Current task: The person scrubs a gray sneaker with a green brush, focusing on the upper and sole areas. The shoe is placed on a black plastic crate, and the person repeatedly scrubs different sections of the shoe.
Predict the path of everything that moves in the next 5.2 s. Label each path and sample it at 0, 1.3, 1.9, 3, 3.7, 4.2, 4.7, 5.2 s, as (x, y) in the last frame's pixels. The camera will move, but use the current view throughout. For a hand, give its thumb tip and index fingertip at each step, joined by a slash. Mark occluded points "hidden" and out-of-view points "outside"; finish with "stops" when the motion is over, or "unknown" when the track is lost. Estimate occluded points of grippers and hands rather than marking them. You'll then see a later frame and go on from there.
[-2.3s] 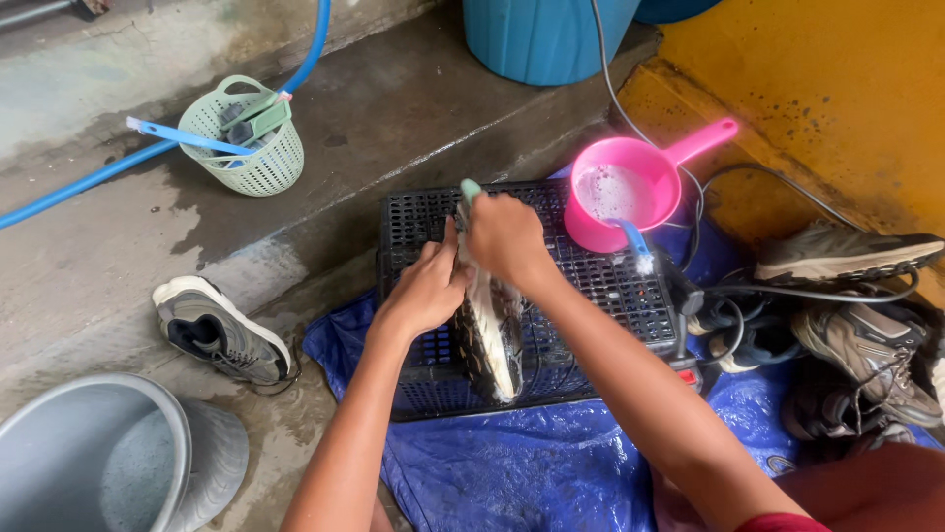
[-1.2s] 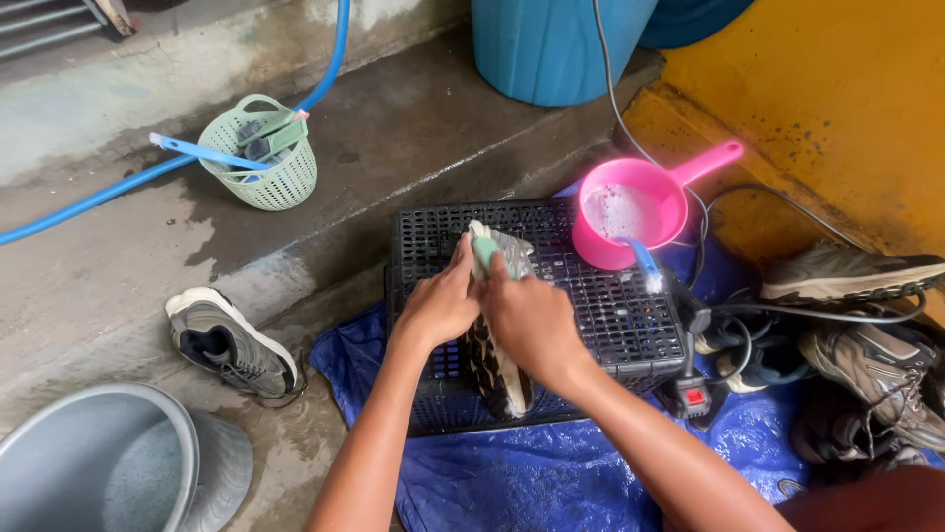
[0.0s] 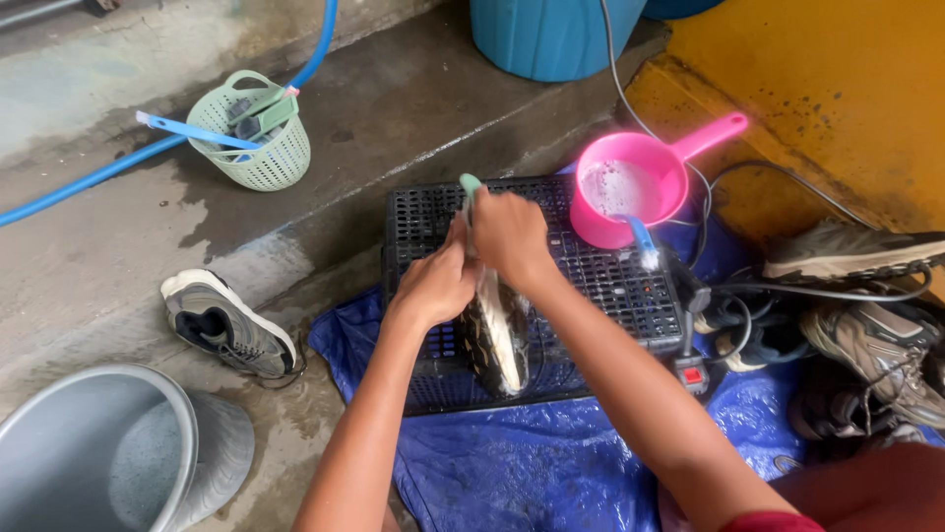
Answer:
green scrub brush: (474, 194) (490, 234) (474, 216) (480, 215) (484, 199) (491, 197) (514, 208) (518, 215)
right hand: (481, 213)/(483, 197) (488, 268)/(498, 237) (478, 244)/(478, 214) (485, 247)/(491, 224) (488, 209)/(491, 209) (495, 210)/(494, 207) (517, 230)/(521, 208) (515, 238)/(521, 214)

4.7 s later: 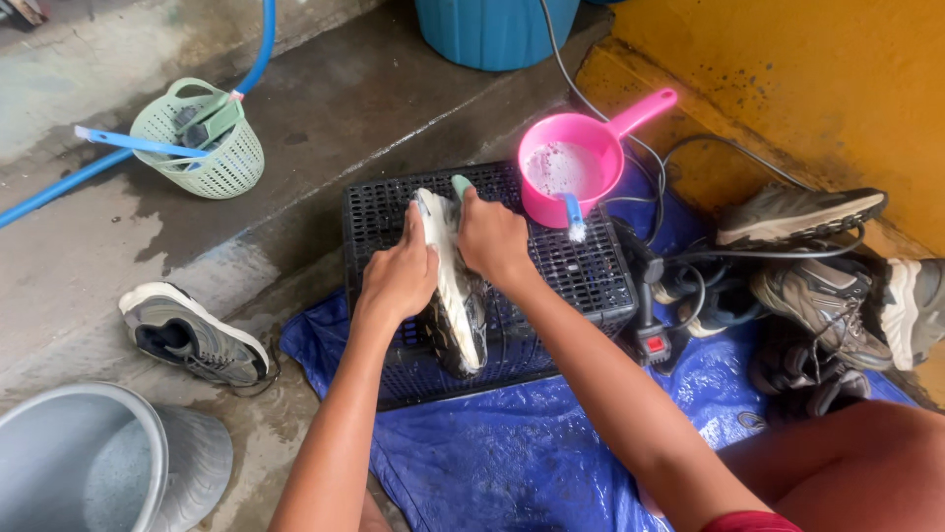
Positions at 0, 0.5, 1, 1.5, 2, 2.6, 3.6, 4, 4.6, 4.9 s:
green scrub brush: (465, 194) (467, 199) (473, 217) (468, 215) (467, 218) (469, 202) (449, 195) (441, 190) (439, 199) (429, 193)
right hand: (469, 215)/(472, 193) (465, 222)/(472, 199) (470, 239)/(476, 218) (467, 241)/(472, 214) (465, 247)/(473, 218) (467, 222)/(473, 200) (451, 216)/(455, 196) (444, 218)/(453, 185) (434, 242)/(448, 199) (433, 225)/(434, 188)

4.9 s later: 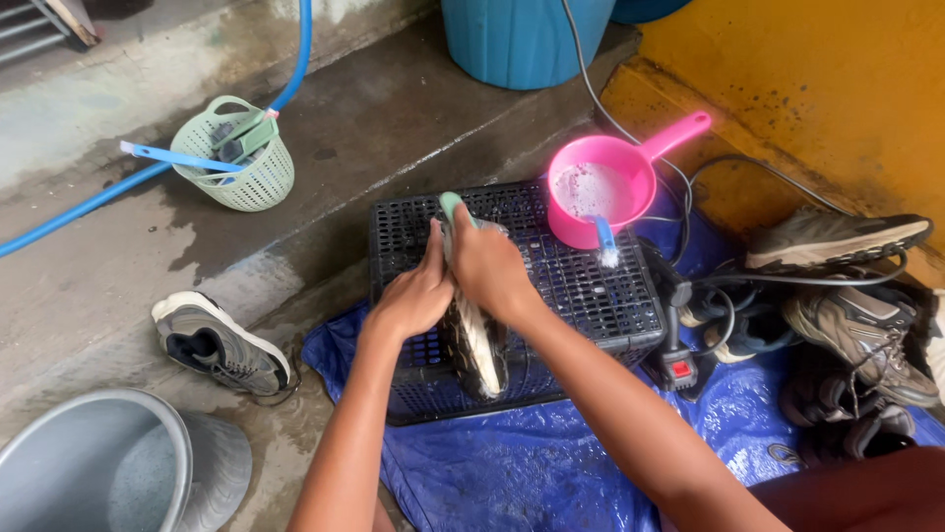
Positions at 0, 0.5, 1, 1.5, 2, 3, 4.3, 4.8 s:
green scrub brush: (455, 214) (450, 211) (456, 210) (452, 213) (463, 217) (479, 217) (491, 252) (497, 245)
left hand: (456, 270)/(434, 224) (472, 305)/(437, 230) (474, 300)/(438, 231) (465, 303)/(438, 231) (471, 303)/(441, 229) (461, 294)/(439, 216) (501, 343)/(461, 220) (496, 350)/(460, 219)
right hand: (458, 247)/(460, 209) (454, 242)/(457, 206) (461, 250)/(465, 204) (454, 244)/(463, 205) (473, 245)/(470, 211) (480, 239)/(487, 212) (497, 290)/(497, 258) (492, 275)/(501, 244)

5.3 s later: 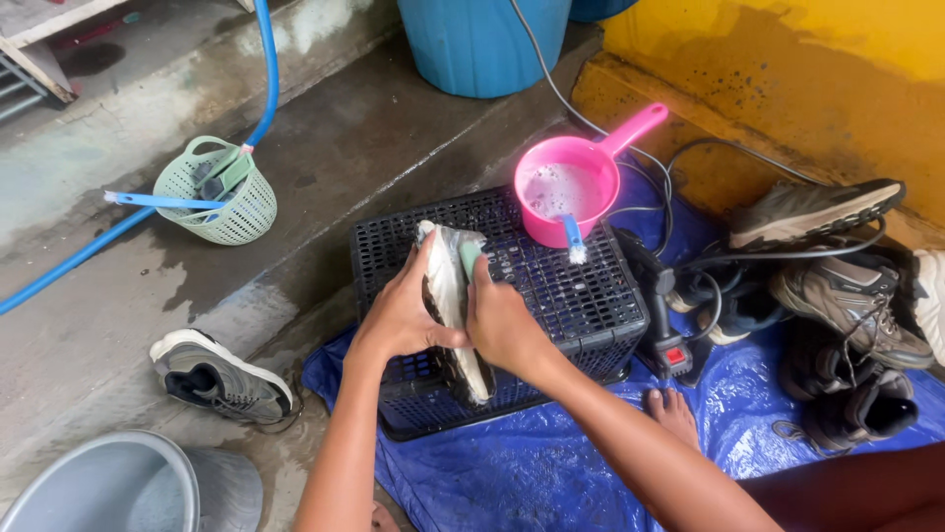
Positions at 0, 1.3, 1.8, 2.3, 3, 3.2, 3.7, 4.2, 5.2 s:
gray sneaker with white midsole: (453, 312) (453, 308) (446, 267) (428, 299) (466, 281) (456, 280) (440, 291) (457, 277) (440, 295)
green scrub brush: (472, 263) (475, 269) (485, 238) (442, 222) (469, 207) (477, 203) (498, 191) (487, 251) (480, 263)
left hand: (485, 348)/(435, 227) (446, 370)/(439, 238) (432, 298)/(413, 242) (458, 308)/(406, 307) (463, 281)/(440, 263) (456, 282)/(436, 284) (479, 366)/(429, 240) (495, 313)/(436, 237) (433, 265)/(427, 230)
right hand: (468, 291)/(482, 262) (435, 352)/(484, 260) (509, 278)/(490, 215) (450, 253)/(445, 214) (554, 215)/(552, 212) (530, 209)/(545, 203) (504, 220)/(503, 201) (502, 297)/(502, 244) (497, 308)/(494, 259)

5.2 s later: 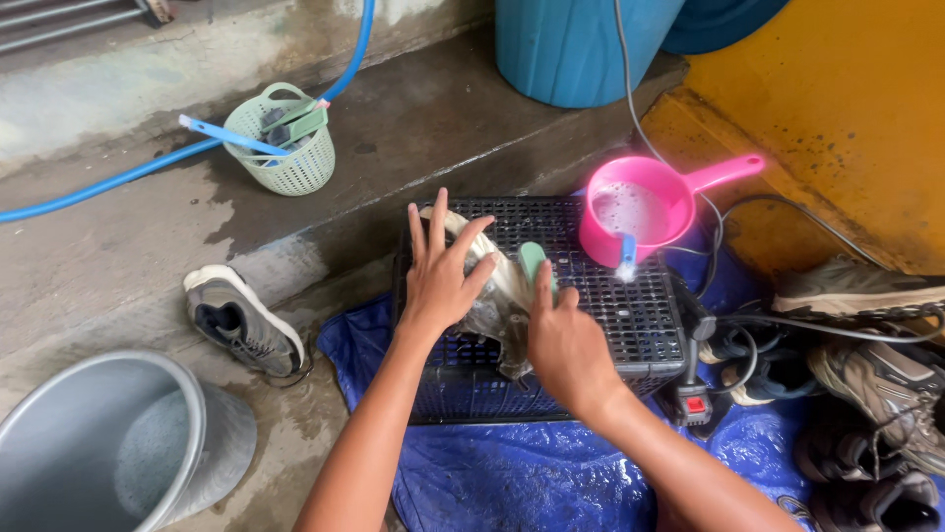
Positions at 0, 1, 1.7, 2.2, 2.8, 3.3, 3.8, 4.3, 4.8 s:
gray sneaker with white midsole: (489, 290) (496, 282) stops
green scrub brush: (534, 267) (517, 264) (532, 264) (530, 260) (517, 240) (520, 230) (519, 239) stops
left hand: (489, 259)/(490, 223) (486, 248)/(490, 201) (495, 241)/(502, 201) (518, 253)/(466, 181) (505, 266)/(478, 195) (525, 270)/(491, 195) (526, 281)/(484, 197) (514, 286)/(481, 194) (522, 289)/(482, 194)
right hand: (543, 316)/(550, 267) (524, 316)/(528, 262) (545, 310)/(546, 262) (539, 312)/(544, 263) (522, 278)/(528, 233) (521, 269)/(529, 227) (516, 282)/(527, 239) (523, 288)/(519, 237) (526, 282)/(523, 234)

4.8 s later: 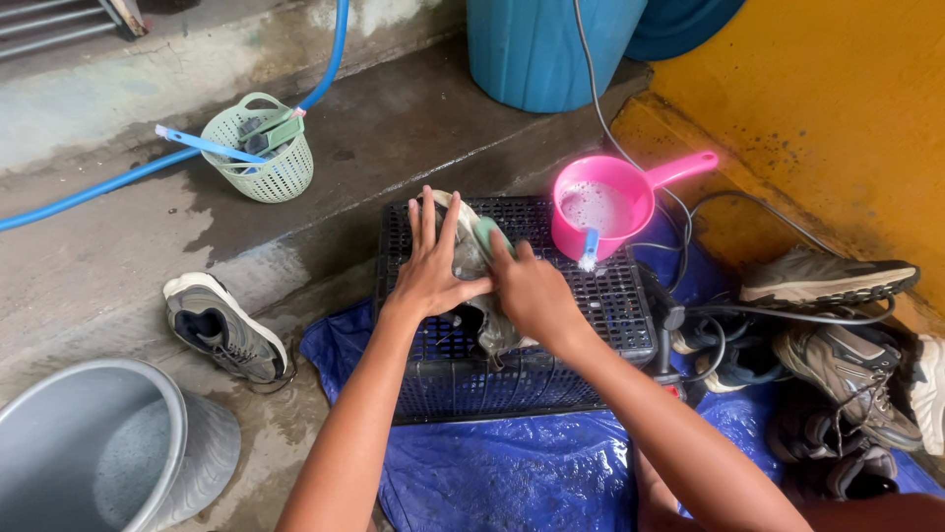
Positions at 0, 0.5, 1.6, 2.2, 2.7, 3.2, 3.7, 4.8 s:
green scrub brush: (490, 239) (488, 248) (491, 227) (506, 254) (513, 270) (534, 285) (536, 280) (510, 244)
left hand: (496, 283)/(455, 194) (506, 317)/(451, 197) (508, 328)/(462, 204) (513, 327)/(468, 201) (518, 330)/(469, 200) (524, 327)/(470, 198) (531, 324)/(474, 199) (520, 334)/(474, 210)
right hand: (501, 277)/(497, 232) (478, 305)/(496, 244) (492, 270)/(503, 221) (493, 307)/(513, 249) (515, 311)/(520, 264) (540, 323)/(543, 281) (542, 325)/(544, 272) (518, 265)/(520, 244)

